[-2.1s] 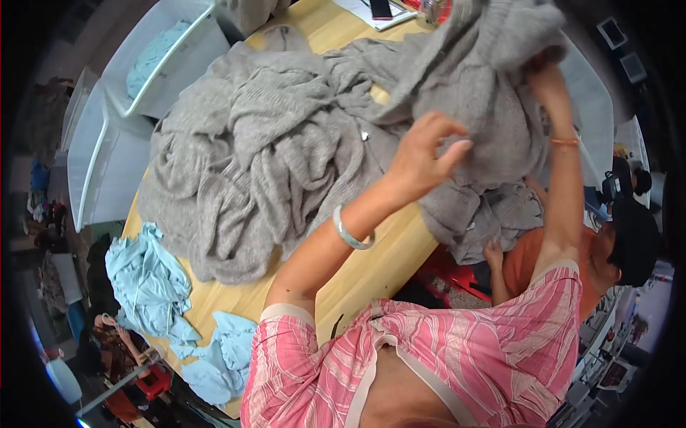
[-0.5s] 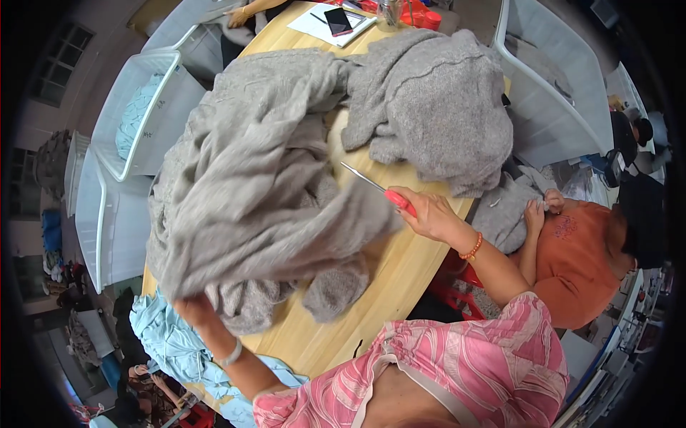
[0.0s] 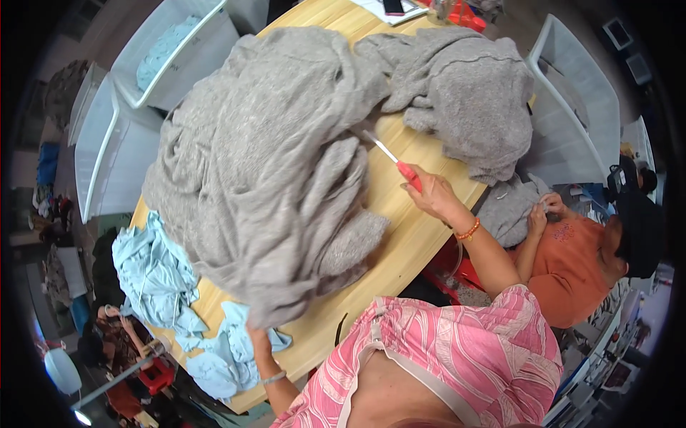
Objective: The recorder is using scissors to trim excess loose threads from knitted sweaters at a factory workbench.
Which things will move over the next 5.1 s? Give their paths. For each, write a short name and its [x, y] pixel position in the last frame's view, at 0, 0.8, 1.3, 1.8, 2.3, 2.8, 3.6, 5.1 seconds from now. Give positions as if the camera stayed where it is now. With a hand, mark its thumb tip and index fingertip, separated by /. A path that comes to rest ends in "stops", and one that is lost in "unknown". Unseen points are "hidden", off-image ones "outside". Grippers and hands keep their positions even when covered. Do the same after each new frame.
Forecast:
red-handled scissors: [397, 162] [359, 235] [327, 260] [327, 280] [357, 270] [360, 241] [427, 154] [309, 185]
gray knitted sweater: [284, 166] [276, 185] [273, 189] [271, 201] [270, 197] [286, 158] [311, 96] [271, 183]
left hand: [255, 315]/[244, 303] [324, 222]/[310, 200] [271, 251]/[253, 236] [262, 259]/[268, 245] [309, 229]/[311, 224] [302, 268]/[295, 263] [276, 96]/[276, 88] [299, 221]/[301, 217]
right hand: [406, 186]/[405, 166] [385, 250]/[375, 230] [354, 270]/[344, 253] [356, 287]/[338, 274] [378, 279]/[380, 269] [382, 262]/[374, 245] [439, 176]/[437, 160] [334, 202]/[340, 191]

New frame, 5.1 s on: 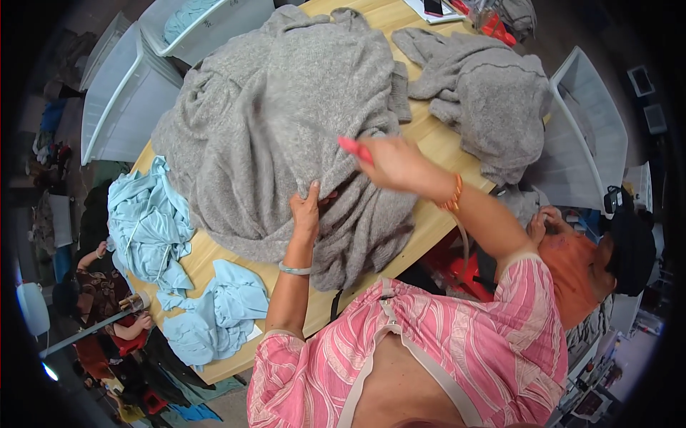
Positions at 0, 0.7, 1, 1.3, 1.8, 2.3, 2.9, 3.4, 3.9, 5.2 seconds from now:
red-handled scissors: [340, 140] [412, 205] [393, 221] [388, 233] [319, 224] [436, 159] [513, 117] [400, 175] [519, 148] [507, 105]
gray knitted sweater: [305, 128] [309, 150] [306, 143] [306, 137] [311, 116] [494, 2] [492, 87] [501, 106] stops
gray knitted sweater: [370, 233] [370, 233] [370, 233] [370, 233] [370, 233] [370, 233] [370, 233] [355, 205] [353, 203] [365, 177]
left hand: [316, 180]/[318, 179] [257, 225]/[260, 221] [312, 208]/[313, 206] [301, 210]/[301, 210] [212, 208]/[194, 180] [394, 9]/outside [442, 90]/[439, 89] [311, 247]/[305, 243] [209, 235]/[222, 230] [262, 210]/[271, 202]
right hand: [362, 161]/[369, 152] [423, 230]/[424, 212] [411, 242]/[412, 226] [408, 251]/[409, 238] [338, 233]/[331, 218] [544, 30]/[539, 8] [508, 124]/[513, 125] [410, 196]/[414, 171] [497, 172]/[500, 151] [502, 133]/[513, 134]

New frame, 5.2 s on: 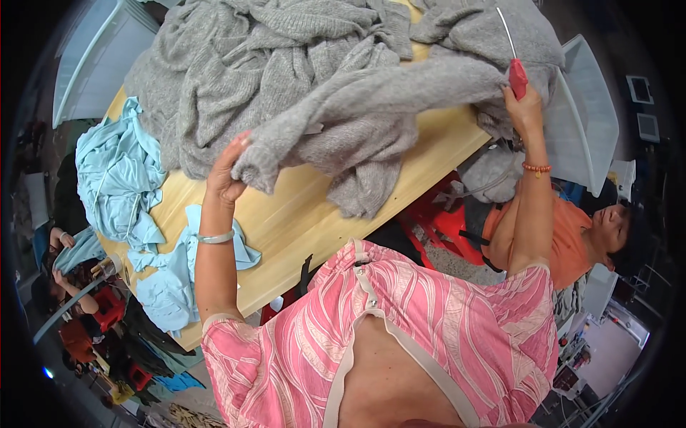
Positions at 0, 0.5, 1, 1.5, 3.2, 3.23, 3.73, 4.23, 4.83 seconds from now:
red-handled scissors: [514, 59] [492, 128] [427, 129] [411, 215] [433, 118] [430, 116] [336, 82] [486, 79] [417, 155]
gray knitted sweater: [359, 112] [365, 136] [361, 149] [369, 145] [360, 160] [358, 160] [352, 178] [363, 142] [351, 182]
left hand: [244, 141]/[255, 133] [268, 221]/[276, 216] [336, 213]/[330, 197] [356, 177]/[357, 175] [322, 243]/[327, 237] [319, 255]/[323, 250] [312, 179]/[306, 172] [254, 166]/[251, 163] [299, 231]/[305, 218]
right hand: [507, 84]/[517, 88] [494, 150]/[498, 144] [439, 151]/[441, 132] [430, 235]/[431, 219] [435, 145]/[441, 136] [434, 143]/[440, 135] [362, 100]/[363, 91] [475, 96]/[478, 73] [434, 174]/[429, 160]

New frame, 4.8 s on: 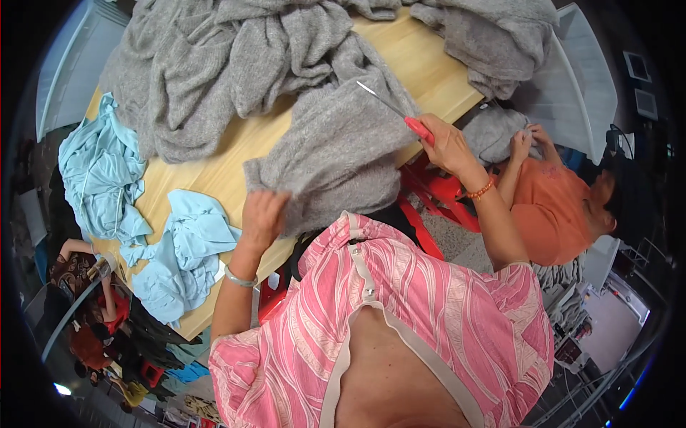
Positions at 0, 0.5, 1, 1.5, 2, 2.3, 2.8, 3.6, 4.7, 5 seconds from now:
red-handled scissors: [404, 117] [414, 167] [390, 183] [402, 187] [390, 196] [384, 193] [467, 119] [565, 26] [486, 77] [438, 69]
gray knitted sweater: [332, 150] [332, 137] [326, 126] [328, 128] [320, 135] [329, 126] [364, 125] outside outside outside
gray knitted sweater: hidden hidden hidden hidden hidden outside outside outside outside [204, 48]
left hand: [282, 206]/[287, 192] [359, 170]/[369, 147] [350, 164]/[359, 140] [342, 155]/[353, 139] [326, 158]/[336, 136] [325, 183]/[321, 144] [355, 230]/[366, 188] outside outside [138, 99]/[139, 74]
right hand: [424, 136]/[418, 122] [427, 189]/[432, 175] [404, 206]/[411, 203] [414, 215]/[420, 209] [406, 215]/[410, 205] [402, 218]/[406, 207] [383, 192]/[378, 181] [565, 30]/[570, 20] [486, 90]/[492, 71] [444, 90]/[446, 66]

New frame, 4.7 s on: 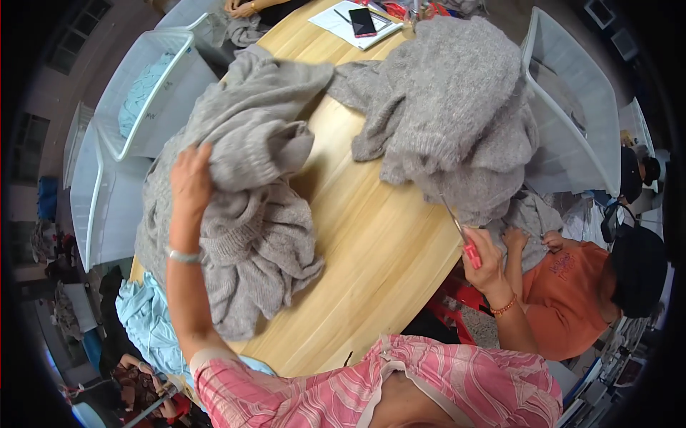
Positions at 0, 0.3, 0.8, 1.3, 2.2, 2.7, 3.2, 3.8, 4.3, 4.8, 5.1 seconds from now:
red-handled scissors: [463, 235] [406, 263] [279, 276] [315, 287] [331, 329] [325, 344] [303, 351] [294, 369] [268, 251] [306, 281] [300, 317]
gray knitted sweater: [257, 123] [216, 241] [259, 293] [268, 282] [261, 274] [256, 274] [262, 270] [262, 260] [224, 274] [261, 279] [261, 270]
left hand: [202, 161]/[209, 145] [182, 330]/[175, 316] [305, 379]/[302, 367] [225, 340]/[218, 330] [193, 333]/[196, 317] [224, 323]/[206, 318] [225, 324]/[204, 320] [245, 339]/[243, 330] [128, 347]/[124, 335] [266, 366]/[233, 362] [252, 365]/[243, 359]
right hand: [465, 248]/[467, 228] [416, 280]/[413, 259] [298, 290]/[287, 272] [333, 305]/[323, 285] [359, 333]/[338, 323] [354, 351]/[331, 341] [330, 365]/[316, 352] [319, 379]/[313, 367] [286, 277]/[281, 255] [327, 301]/[311, 282] [321, 328]/[299, 317]

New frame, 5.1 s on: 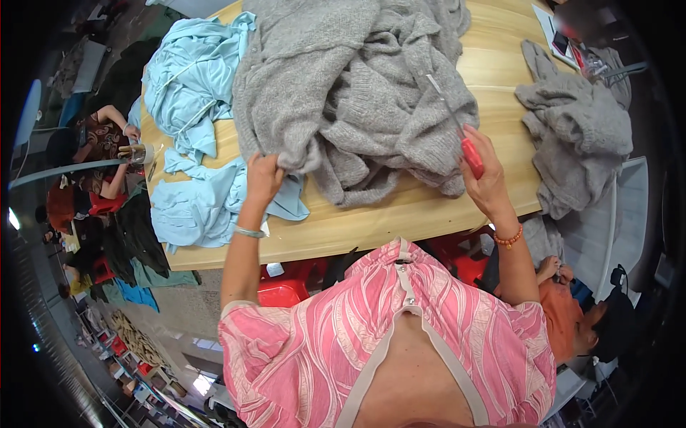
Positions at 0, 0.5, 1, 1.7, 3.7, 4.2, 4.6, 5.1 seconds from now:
red-handled scissors: [461, 133] [441, 143] [431, 171] [392, 197] hidden [552, 176] [511, 155] [478, 161]
gray knitted sweater: [348, 102] [357, 107] [361, 109] [355, 115] [574, 94] [522, 162] [519, 154] [519, 154]
gray knitted sweater: hidden hidden hidden hidden [523, 187] [523, 187] [386, 105] [334, 130]
left hand: [279, 168]/[275, 156] [342, 196]/[329, 180] [349, 159]/[335, 146] [324, 177]/[325, 176] unknown
right hand: [464, 157]/[465, 131] [455, 168]/[451, 142] [449, 193]/[441, 166] [421, 214]/[410, 195] [580, 206]/[602, 193] [546, 194]/[556, 182] [511, 182]/[518, 161] [485, 186]/[487, 163]

